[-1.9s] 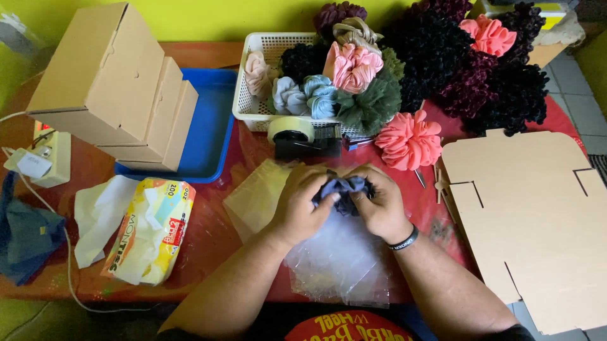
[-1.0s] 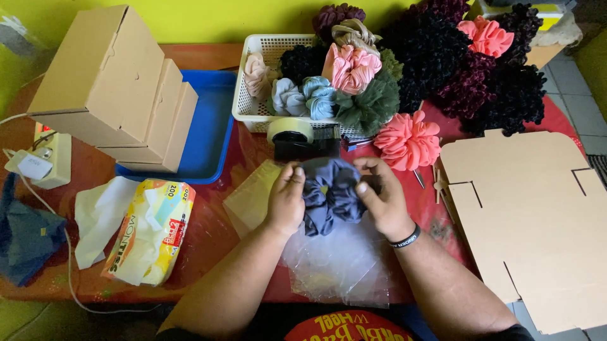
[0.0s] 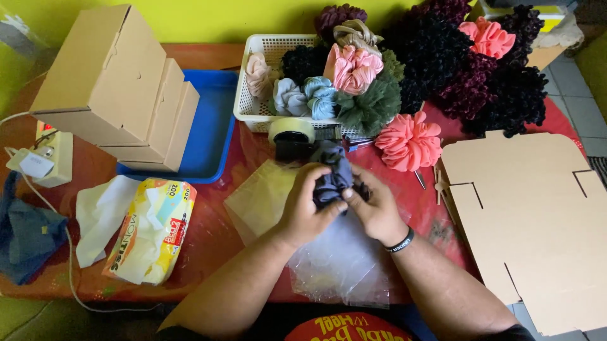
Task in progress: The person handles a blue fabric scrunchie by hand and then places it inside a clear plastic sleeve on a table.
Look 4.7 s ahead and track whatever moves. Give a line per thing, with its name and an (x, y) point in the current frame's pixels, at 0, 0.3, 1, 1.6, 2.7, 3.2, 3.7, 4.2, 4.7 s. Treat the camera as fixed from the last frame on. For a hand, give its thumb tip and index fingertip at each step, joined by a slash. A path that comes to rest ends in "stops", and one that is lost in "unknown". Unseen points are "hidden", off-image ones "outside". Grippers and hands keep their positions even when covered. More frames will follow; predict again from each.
blue fabric scrunchie: (332, 175) (334, 190) (342, 184) (335, 196) (340, 188) (339, 191) (337, 193) (343, 185) (340, 183)
dark thread snips: (362, 190) (366, 188) (383, 179) hidden hidden hidden hidden hidden hidden
left hand: (346, 201)/(329, 169) (328, 189)/(326, 170) (324, 194)/(323, 170) (310, 178)/(316, 156) (320, 186)/(320, 169) (317, 185)/(322, 169) (315, 178)/(320, 169) (330, 188)/(316, 169) (322, 185)/(318, 179)
right hand: (342, 189)/(343, 164) (345, 185)/(352, 162) (362, 169)/(362, 168) (354, 175)/(350, 173) (360, 169)/(361, 161) (362, 169)/(358, 162) (357, 172)/(356, 167) (373, 165)/(367, 166) (365, 169)/(361, 167)

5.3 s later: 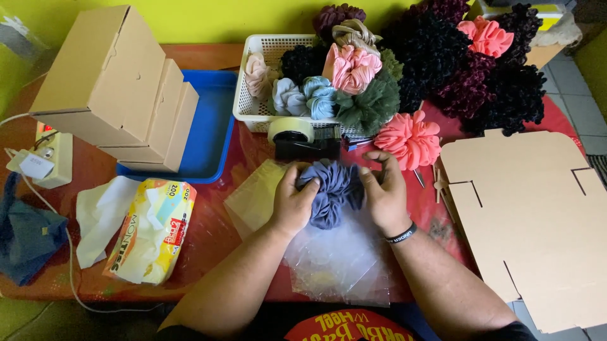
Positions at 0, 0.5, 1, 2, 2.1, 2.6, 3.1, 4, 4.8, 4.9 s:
blue fabric scrunchie: (329, 191) (331, 204) (343, 178) (337, 173) (335, 172) (334, 202) (332, 204) (337, 204) (335, 198) (333, 196)
dark thread snips: (377, 175) (361, 188) hidden hidden hidden (365, 189) (364, 187) hidden hidden hidden
left hand: (318, 180)/(316, 171) (324, 180)/(331, 180) (333, 190)/(320, 160) (320, 184)/(314, 165) (318, 184)/(313, 163) (328, 191)/(333, 179) (324, 188)/(334, 181) (330, 184)/(331, 178) (328, 183)/(331, 176) (326, 182)/(328, 174)
right hand: (365, 170)/(369, 155) (336, 188)/(336, 177) (363, 172)/(366, 164) (358, 174)/(358, 166) (359, 174)/(367, 154) (342, 189)/(343, 168) (342, 185)/(344, 174) (369, 173)/(362, 147) (353, 177)/(346, 175) (350, 178)/(345, 171)

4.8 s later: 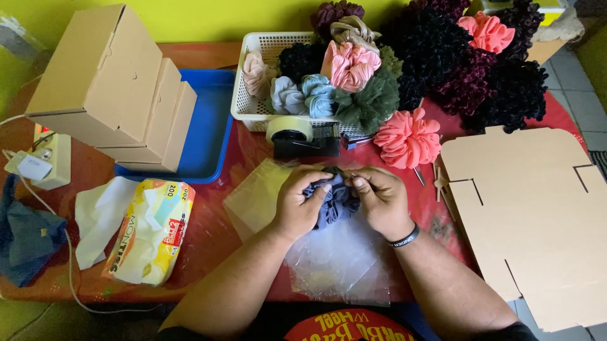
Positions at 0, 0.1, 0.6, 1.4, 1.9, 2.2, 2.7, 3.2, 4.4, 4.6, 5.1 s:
blue fabric scrunchie: (334, 197) (332, 195) (326, 190) (332, 203) (335, 210) (333, 211) (327, 195) (346, 183) (345, 187) (337, 179) (330, 179)
left hand: (327, 183)/(330, 175) (325, 181)/(326, 173) (324, 184)/(326, 180) (322, 182)/(322, 174) (325, 185)/(327, 178) (327, 187)/(327, 179) (301, 172)/(303, 166) (352, 216)/(339, 164) (332, 206)/(340, 195) (327, 212)/(343, 178) (331, 205)/(337, 166)
right hand: (352, 176)/(345, 174) (349, 177)/(344, 170) (349, 187)/(347, 174) (350, 186)/(348, 161) (346, 187)/(348, 164) (345, 186)/(345, 171) (337, 187)/(341, 176) (367, 160)/(360, 170) (364, 166)/(364, 173) (342, 183)/(351, 161) (341, 190)/(344, 163)

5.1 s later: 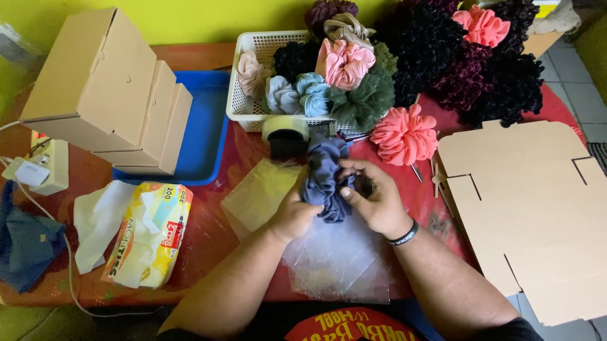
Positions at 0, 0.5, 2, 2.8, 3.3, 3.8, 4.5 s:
blue fabric scrunchie: (327, 177) (308, 166) (309, 256) (240, 255) (240, 251) (243, 250) (249, 256)
clear plastic sleeve: hidden hidden (323, 203) (375, 164) (395, 182) (411, 187) (411, 187)
dark thread snips: (363, 185) (367, 171) (390, 175) stops
left hand: (329, 203)/(334, 164) (313, 168)/(311, 170) (297, 239)/(312, 233) (219, 245)/(227, 240) (220, 242)/(224, 242) (224, 237)/(224, 241) (234, 246)/(254, 214)
right hand: (339, 189)/(341, 162) (364, 180)/(362, 150) (333, 204)/(342, 204) (405, 143)/(410, 155) (393, 175)/(427, 148) (330, 214)/(329, 194) (381, 213)/(384, 183)

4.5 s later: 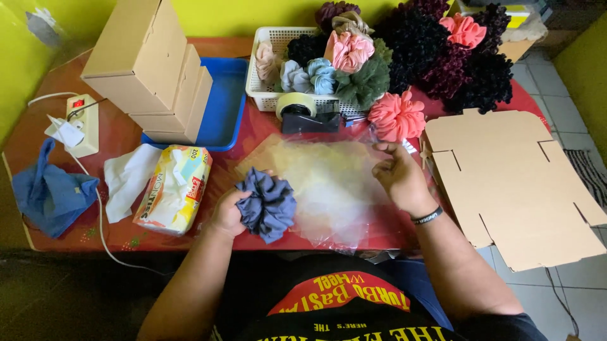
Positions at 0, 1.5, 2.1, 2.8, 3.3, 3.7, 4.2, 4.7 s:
blue fabric scrunchie: (267, 204) (432, 186) (406, 210) (414, 205) (415, 206) (399, 224) (361, 247) (362, 230)
clear plastic sleeve: hidden (363, 199) (349, 206) (338, 210) (335, 211) (340, 215) (342, 213) (347, 213)
left hand: (254, 193)/(271, 169) (389, 222)/(368, 190) (333, 201)/(335, 196) (309, 204)/(315, 203) (310, 203)/(310, 200) (321, 210)/(322, 205) (326, 208)/(325, 208) (333, 227)/(335, 222)
right hand: (378, 173)/(380, 149) (415, 182)/(421, 183) (395, 213)/(397, 202) (411, 203)/(413, 196) (414, 202)/(414, 195) (387, 231)/(391, 211) (357, 253)/(349, 227) (362, 219)/(357, 213)

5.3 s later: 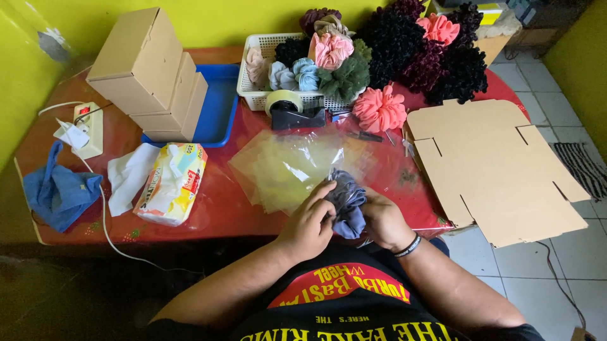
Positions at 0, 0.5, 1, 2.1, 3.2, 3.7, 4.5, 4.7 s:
blue fabric scrunchie: (345, 204) (351, 196) (356, 191) (348, 209) (327, 220) (324, 200) (321, 214) (316, 212)
clear plastic sleeve: (324, 182) (325, 177) (335, 178) (346, 207) (329, 229) (324, 205) (321, 215) (316, 214)
left hand: (331, 215)/(330, 214) (344, 234)/(341, 191) (341, 234)/(346, 193) (337, 263)/(352, 193) (320, 210)/(323, 182) (317, 201)/(307, 193) (317, 195)/(316, 182) (307, 186)/(307, 182)
right hand: (353, 212)/(342, 192) (358, 188)/(351, 184) (360, 194)/(363, 197) (364, 214)/(355, 213) (332, 225)/(340, 224) (345, 203)/(348, 183) (327, 200)/(324, 191) (326, 209)/(317, 194)

